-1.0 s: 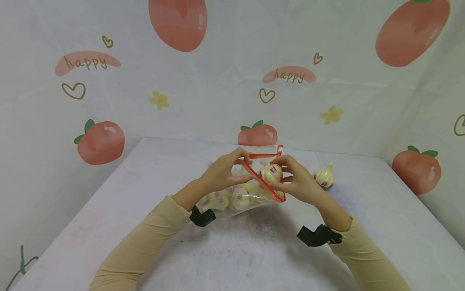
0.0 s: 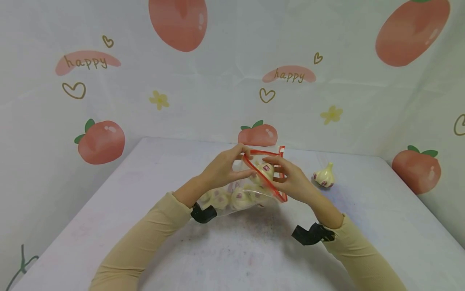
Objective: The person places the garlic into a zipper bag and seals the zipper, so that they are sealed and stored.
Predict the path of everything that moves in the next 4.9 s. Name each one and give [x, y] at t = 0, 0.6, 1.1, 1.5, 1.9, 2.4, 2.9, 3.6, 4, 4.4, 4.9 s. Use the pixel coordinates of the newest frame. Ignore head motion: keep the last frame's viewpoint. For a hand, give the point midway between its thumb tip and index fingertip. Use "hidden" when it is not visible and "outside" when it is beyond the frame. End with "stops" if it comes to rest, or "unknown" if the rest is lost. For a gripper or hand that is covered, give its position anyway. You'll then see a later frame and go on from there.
garlic bulb: [263, 172] [259, 174] [257, 174] [253, 180] [252, 181] [248, 183] stops
right hand: [264, 173] [262, 172] [262, 172] [261, 175] [260, 177] [262, 178] [276, 174] [295, 169] [311, 164] [331, 161] [333, 168]

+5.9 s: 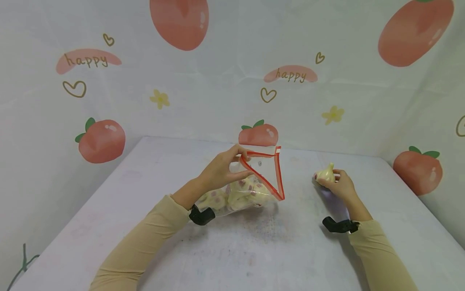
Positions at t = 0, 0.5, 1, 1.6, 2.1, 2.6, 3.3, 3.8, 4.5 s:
garlic bulb: [325, 176] [327, 173] [325, 168] [322, 166] [316, 164] [310, 165] [302, 167] [292, 173] [281, 179]
right hand: [327, 176] [329, 172] [326, 168] [324, 164] [318, 163] [311, 163] [303, 166] [293, 174] [282, 180]

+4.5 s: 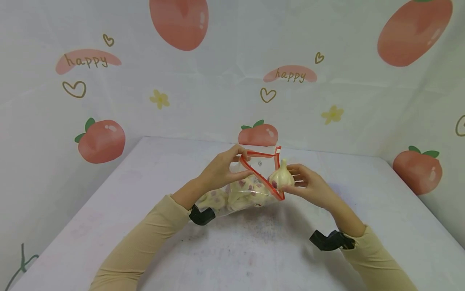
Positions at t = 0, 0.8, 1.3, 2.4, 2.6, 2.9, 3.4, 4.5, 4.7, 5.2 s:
garlic bulb: [281, 179] [266, 187] [258, 191] [256, 195] stops
left hand: [247, 168] [248, 169] [249, 168] [251, 170] [252, 171] [256, 173] [275, 201] [272, 224] [268, 224] [259, 229]
right hand: [282, 179] [275, 185] [273, 187] [279, 173] [286, 162] [280, 165] [283, 166] [292, 166] stops

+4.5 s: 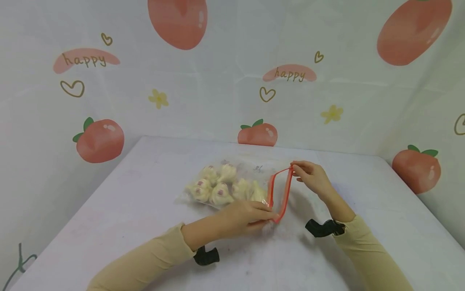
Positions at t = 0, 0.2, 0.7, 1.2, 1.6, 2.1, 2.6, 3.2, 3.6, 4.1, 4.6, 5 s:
left hand: [271, 224] [268, 223] [259, 229] [255, 233] [253, 232] [253, 233] [260, 208] [270, 160] [276, 154] [280, 158] stops
right hand: [291, 165] [291, 165] [290, 168] [290, 170] [290, 171] [293, 167] [291, 165] [289, 163] [285, 162] [281, 162] stops

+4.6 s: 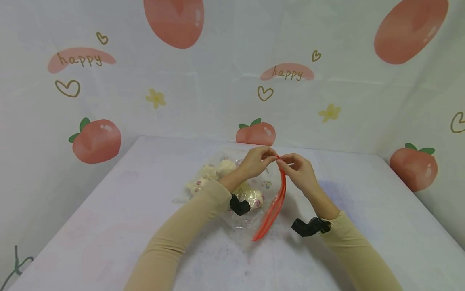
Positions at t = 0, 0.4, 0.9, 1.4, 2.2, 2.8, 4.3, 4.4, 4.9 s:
clear zipper bag with red seal: [235, 190] [235, 191] [234, 190] [234, 189] [233, 187] [232, 186] [231, 183] stops
garlic bulb: [254, 199] [254, 199] [255, 198] [254, 196] [253, 194] [252, 193] [250, 189] stops
left hand: [276, 159] [276, 159] [276, 158] [273, 154] [269, 151] [266, 148] [253, 140] [252, 139] [248, 136]
right hand: [276, 161] [277, 162] [279, 164] [279, 168] [279, 173] [278, 178] [273, 198] [272, 200] [273, 206]

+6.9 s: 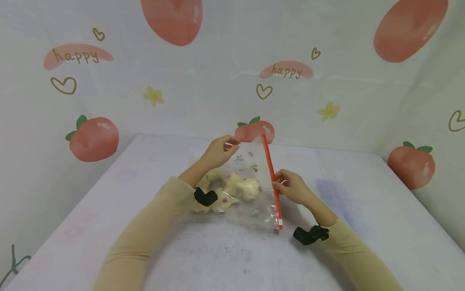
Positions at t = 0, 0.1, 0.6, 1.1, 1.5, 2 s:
clear zipper bag with red seal: [235, 184] [236, 185] [242, 186] [247, 185] [251, 187] hidden
garlic bulb: [250, 188] [252, 188] [262, 189] [268, 189] [271, 189] hidden
left hand: [237, 144] [230, 147] [199, 163] [203, 182] [205, 181] unknown
right hand: [271, 184] [274, 183] [284, 184] [290, 177] [293, 181] unknown

